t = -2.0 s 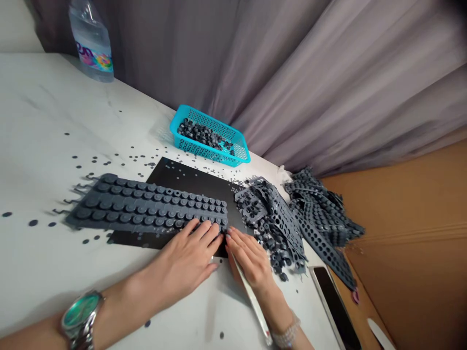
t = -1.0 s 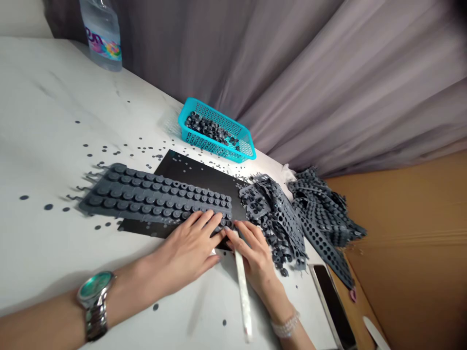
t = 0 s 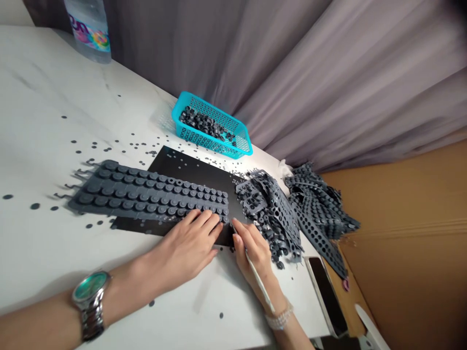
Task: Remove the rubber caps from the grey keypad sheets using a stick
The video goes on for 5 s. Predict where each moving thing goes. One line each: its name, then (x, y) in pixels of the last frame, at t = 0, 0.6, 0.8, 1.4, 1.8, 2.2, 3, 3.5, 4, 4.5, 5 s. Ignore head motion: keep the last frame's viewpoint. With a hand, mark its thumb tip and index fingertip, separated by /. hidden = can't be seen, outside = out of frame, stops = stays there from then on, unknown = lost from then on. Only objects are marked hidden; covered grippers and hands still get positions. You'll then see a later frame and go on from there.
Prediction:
white stick: (257, 277) (269, 257) (264, 272) (242, 275) (256, 259) (249, 263) (248, 264) (241, 260) (263, 239) (243, 259) (242, 254)
left hand: (218, 244)/(221, 227) (217, 243)/(220, 228) (218, 243)/(220, 227) (218, 242)/(219, 226) (217, 242)/(219, 227) (218, 244)/(216, 230) (213, 252)/(218, 230) (211, 256)/(216, 238) (209, 260)/(218, 243) (207, 265)/(221, 245) (206, 261)/(219, 239)
right hand: (238, 236)/(231, 219) (244, 226)/(242, 221) (240, 232)/(239, 223) (227, 236)/(221, 231) (243, 225)/(237, 219) (229, 225)/(226, 223) (226, 224)/(222, 223) (223, 223)/(218, 222) (244, 214)/(240, 211) (223, 223)/(218, 221) (233, 216)/(228, 213)

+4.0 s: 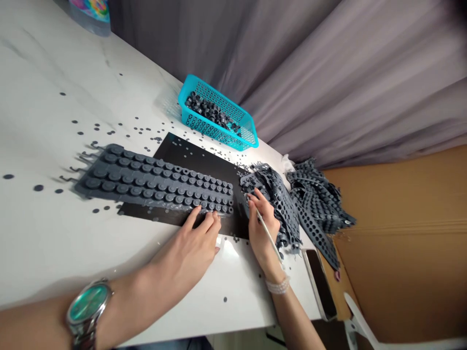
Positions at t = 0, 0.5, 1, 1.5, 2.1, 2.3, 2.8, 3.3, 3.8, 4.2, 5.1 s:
white stick: (267, 231) (248, 249) (247, 245) (253, 267) (256, 247) (265, 249) (244, 252) (237, 250) (252, 263) (243, 262) (249, 264)
right hand: (249, 206)/(246, 203) (228, 214)/(224, 212) (238, 207)/(233, 205) (230, 224)/(226, 225) (245, 212)/(241, 210) (244, 212)/(241, 210) (222, 214)/(219, 213) (225, 210)/(219, 209) (228, 222)/(223, 223) stops

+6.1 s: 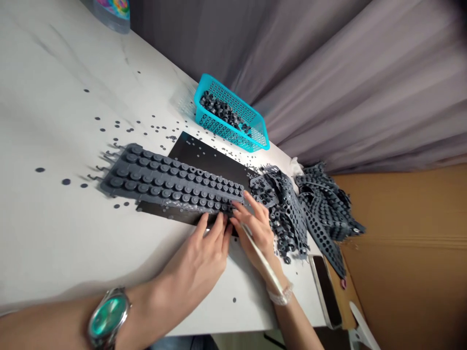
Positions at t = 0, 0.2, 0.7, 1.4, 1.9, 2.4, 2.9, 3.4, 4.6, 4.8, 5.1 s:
white stick: (263, 261) (257, 265) (247, 259) (252, 265) (253, 265) (248, 262) (267, 250) (248, 252) (245, 250) (244, 246) (267, 252)
right hand: (237, 217)/(234, 216) (229, 221)/(226, 221) (233, 219)/(226, 217) (229, 222)/(226, 222) (229, 222)/(225, 221) (230, 220)/(223, 218) (240, 211)/(236, 209) (230, 213)/(225, 211) (223, 212)/(219, 210) (235, 203)/(230, 202) (240, 211)/(237, 210)

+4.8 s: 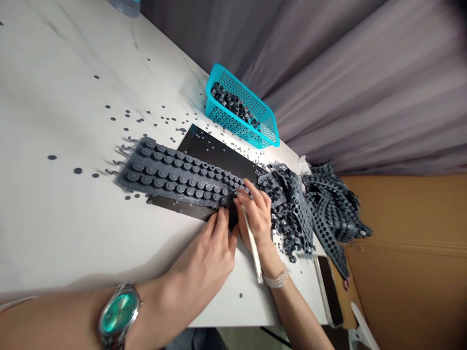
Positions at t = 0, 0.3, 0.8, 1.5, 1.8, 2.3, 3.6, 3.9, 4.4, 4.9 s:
white stick: (252, 243) (276, 250) (255, 261) (262, 244) (257, 242) (267, 224) (265, 243) (275, 237) (252, 239) (256, 225)
left hand: (223, 251)/(233, 225) (224, 252)/(235, 226) (223, 250)/(230, 224) (229, 248)/(234, 226) (232, 247)/(233, 227) (234, 249)/(240, 224) (230, 249)/(235, 220) stops
right hand: (244, 200)/(239, 199) (249, 208)/(246, 207) (232, 216)/(226, 215) (237, 205)/(232, 204) (233, 204)/(227, 204) (253, 191)/(248, 189) (251, 202)/(247, 201) (248, 198)/(246, 196) (227, 202)/(223, 201) (244, 190)/(238, 188)

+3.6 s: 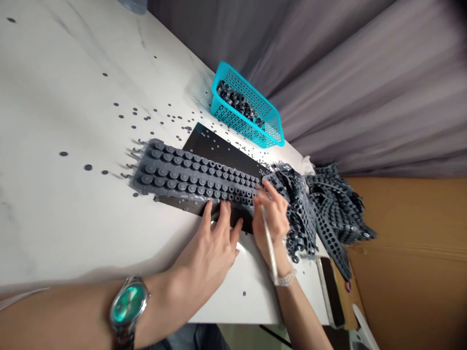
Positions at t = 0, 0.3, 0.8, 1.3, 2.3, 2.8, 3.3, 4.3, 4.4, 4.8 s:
white stick: (269, 243) (280, 237) (257, 239) (261, 225) (254, 251) (283, 225) (256, 239) (266, 217) (274, 217) (250, 256)
grey keypad sheet with rubber caps: (198, 178) (201, 178) (201, 178) (201, 178) (200, 178) (203, 178) (217, 179) (220, 180) stops
left hand: (234, 248)/(239, 220) (235, 251)/(243, 222) (235, 252)/(235, 226) (235, 251)/(240, 224) (238, 249)/(237, 224) (238, 250)/(247, 226) (213, 178)/(214, 168) (213, 188)/(219, 180) (214, 191)/(220, 181) (215, 192)/(219, 181)
right hand: (255, 202)/(251, 200) (253, 198)/(250, 196) (232, 201)/(227, 200) (248, 190)/(243, 188) (234, 207)/(228, 204) (254, 187)/(252, 186) (233, 195)/(231, 195) (256, 185)/(250, 186) (258, 185)/(254, 187) (228, 209)/(226, 209)

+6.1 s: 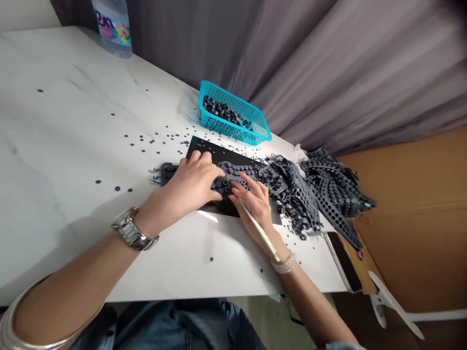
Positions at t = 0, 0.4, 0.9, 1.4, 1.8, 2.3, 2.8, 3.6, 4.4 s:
white stick: (259, 228) (246, 228) (242, 221) (252, 236) (250, 238) (253, 229) (254, 238) (269, 209) (257, 234)
left hand: (220, 192)/(223, 178) (209, 190)/(214, 182) (209, 191)/(214, 183) (212, 189)/(214, 180) (210, 189)/(212, 181) (209, 188)/(214, 182) (217, 190)/(215, 179) stops
right hand: (235, 195)/(231, 195) (221, 196)/(218, 196) (233, 187)/(228, 188) (225, 203)/(222, 203) (224, 203)/(221, 203) (237, 192)/(233, 193) (228, 204)/(225, 204) (259, 186)/(257, 186) (227, 204)/(223, 201)

